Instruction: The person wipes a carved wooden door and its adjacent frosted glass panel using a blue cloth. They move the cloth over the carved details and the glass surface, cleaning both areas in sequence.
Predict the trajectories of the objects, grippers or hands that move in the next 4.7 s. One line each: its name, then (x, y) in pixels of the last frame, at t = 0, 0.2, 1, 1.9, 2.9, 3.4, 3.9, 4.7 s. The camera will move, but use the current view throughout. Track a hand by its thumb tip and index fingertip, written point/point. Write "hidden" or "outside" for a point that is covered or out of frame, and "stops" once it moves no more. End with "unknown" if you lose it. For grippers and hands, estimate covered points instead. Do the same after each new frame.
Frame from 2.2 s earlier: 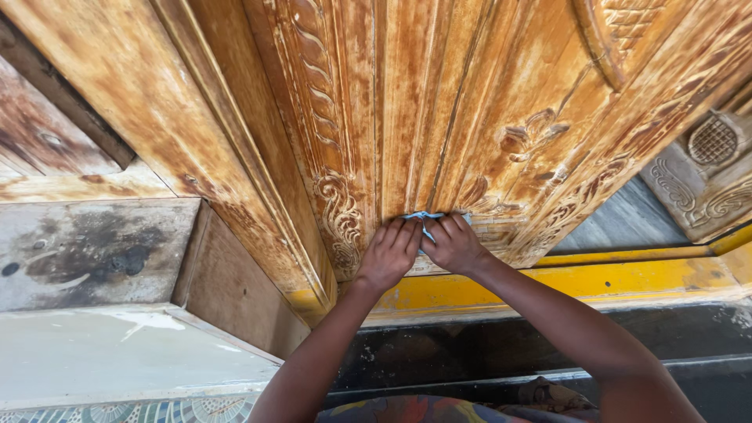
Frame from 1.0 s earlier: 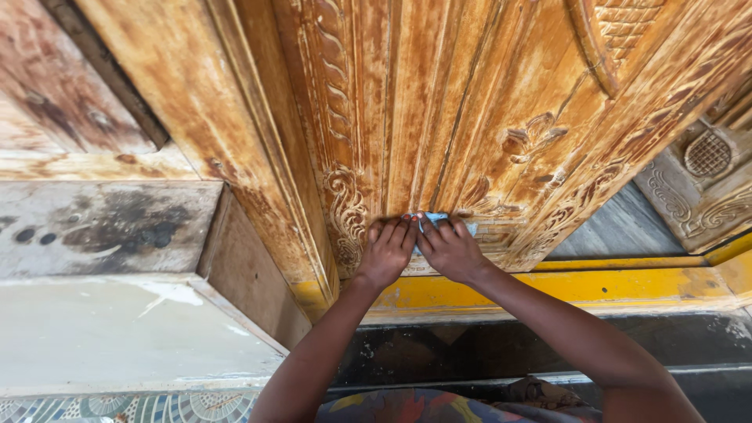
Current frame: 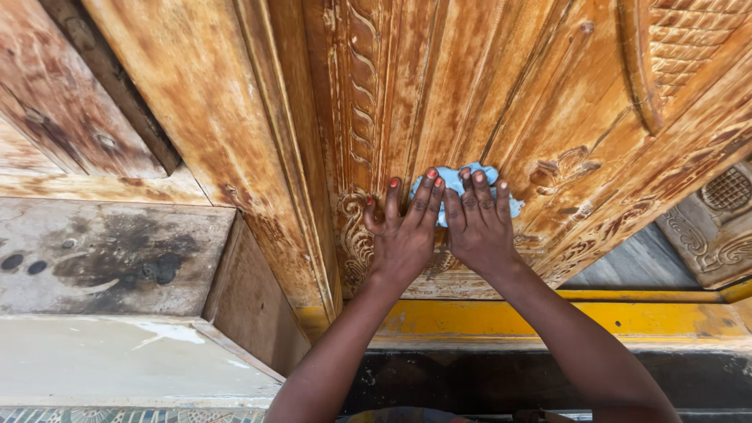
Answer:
blue cloth: (461, 189) (451, 207) (439, 208) (397, 228) (377, 157) (376, 206) (384, 220) (365, 185)
left hand: (417, 219)/(440, 182) (412, 235)/(429, 201) (402, 223)/(415, 204) (372, 261)/(366, 231) (358, 201)/(356, 160) (365, 237)/(356, 212) (370, 246)/(359, 218) (360, 217)/(349, 186)
right hand: (453, 206)/(451, 184) (446, 223)/(442, 201) (427, 230)/(426, 211) (382, 251)/(375, 230) (375, 183)/(366, 152) (374, 226)/(364, 205) (379, 236)/(371, 223) (361, 208)/(364, 191)

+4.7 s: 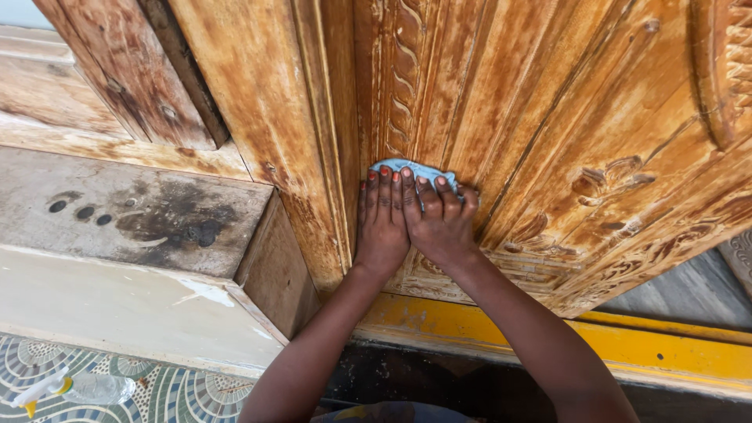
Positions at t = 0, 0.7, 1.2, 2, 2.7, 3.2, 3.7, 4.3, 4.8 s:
blue cloth: (412, 175) (421, 206) (412, 196) (420, 202) (432, 168) (421, 209) (437, 175) (451, 161) (455, 159)
left hand: (403, 208)/(396, 174) (402, 233)/(398, 201) (402, 224)/(399, 193) (402, 232)/(398, 199) (404, 203)/(403, 166) (400, 235)/(398, 203) (409, 202)/(417, 169) (430, 195)/(440, 164) (430, 198)/(447, 164)
right hand: (406, 198)/(411, 180) (411, 222)/(413, 210) (409, 215)/(410, 204) (414, 227)/(411, 207) (422, 193)/(417, 166) (413, 227)/(408, 208) (424, 194)/(429, 177) (448, 192)/(456, 173) (454, 190)/(463, 169)

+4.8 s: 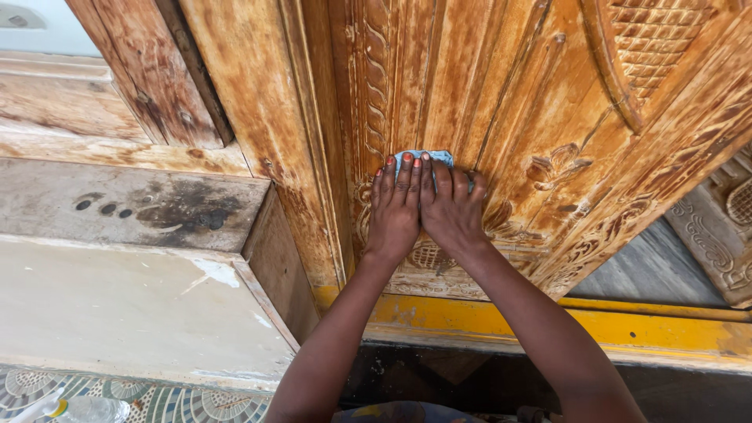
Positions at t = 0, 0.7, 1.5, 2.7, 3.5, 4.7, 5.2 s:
blue cloth: (423, 162) (425, 163) (445, 183) (454, 177) (480, 191) (475, 202) (518, 185)
left hand: (406, 199)/(416, 167) (407, 197)/(414, 166) (419, 210)/(434, 180) (431, 213)/(454, 177) (465, 224)/(483, 187) (455, 234)/(468, 199) (492, 224)/(510, 195)
right hand: (425, 189)/(430, 168) (428, 193)/(429, 173) (438, 201)/(446, 188) (456, 195)/(468, 175) (484, 206)/(493, 187) (475, 218)/(478, 202) (519, 193)/(529, 173)

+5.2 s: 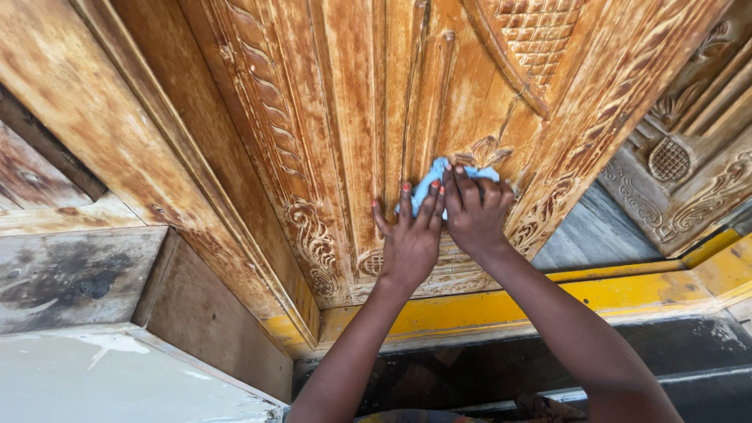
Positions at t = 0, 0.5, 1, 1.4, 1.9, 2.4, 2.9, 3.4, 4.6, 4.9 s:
blue cloth: (444, 182) (449, 162) (482, 153) (521, 152) (477, 162) (491, 154) (493, 162) (522, 170) (513, 221) (577, 162)
left hand: (427, 223)/(440, 192) (431, 198)/(441, 161) (469, 193)/(483, 154) (522, 187)/(537, 153) (449, 205)/(454, 169) (448, 204)/(469, 167) (461, 199)/(487, 168) (483, 206)/(507, 179) (497, 249)/(511, 222) (543, 200)/(569, 165)
right hand: (445, 190)/(449, 171) (453, 180)/(451, 153) (485, 172)/(491, 149) (529, 167)/(544, 149) (462, 181)/(466, 163) (479, 183)/(484, 168) (493, 185)/(497, 167) (516, 183)/(523, 167) (519, 232)/(517, 218) (580, 174)/(585, 161)

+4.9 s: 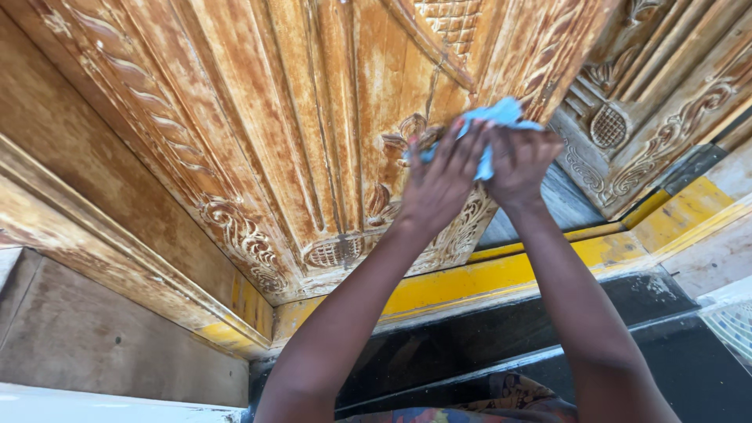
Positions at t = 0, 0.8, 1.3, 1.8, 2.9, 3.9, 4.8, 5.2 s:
blue cloth: (485, 130) (432, 211) (346, 235) (242, 278) (388, 226) (267, 285) (392, 272) (312, 300)
left hand: (458, 174)/(478, 135) (415, 235)/(428, 209) (327, 260)/(341, 240) (252, 302)/(229, 284) (394, 255)/(396, 230) (283, 305)/(249, 294) (377, 295)/(386, 273) (297, 303)/(298, 296)
right hand: (490, 143)/(491, 129) (428, 230)/(438, 210) (351, 255)/(344, 234) (254, 308)/(244, 293) (410, 237)/(397, 224) (256, 311)/(229, 303) (404, 269)/(389, 257) (309, 295)/(308, 292)

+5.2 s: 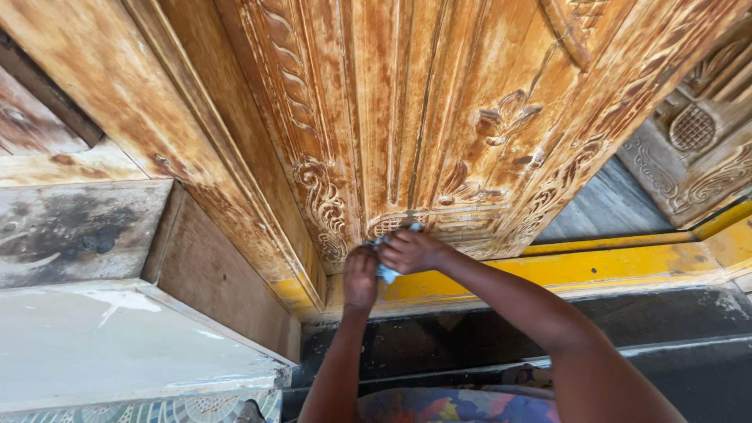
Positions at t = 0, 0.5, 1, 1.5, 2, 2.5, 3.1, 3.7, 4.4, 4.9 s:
blue cloth: (389, 256) (360, 256) (467, 244) (518, 254) (453, 262) (361, 275) (316, 266) (303, 235) (332, 219) (358, 217)
left hand: (373, 257)/(376, 250) (380, 280)/(350, 256) (469, 269)/(458, 247) (502, 290)/(497, 257) (437, 275)/(437, 259) (338, 290)/(342, 285) (310, 277)/(318, 273) (301, 246)/(294, 238) (320, 248)/(293, 217) (267, 233)/(290, 243)
right hand: (387, 251)/(386, 248) (369, 264)/(348, 258) (480, 248)/(461, 241) (534, 257)/(533, 237) (444, 266)/(459, 257) (348, 279)/(350, 273) (315, 273)/(320, 253) (299, 236)/(294, 232) (361, 227)/(352, 202) (402, 215)/(403, 176)

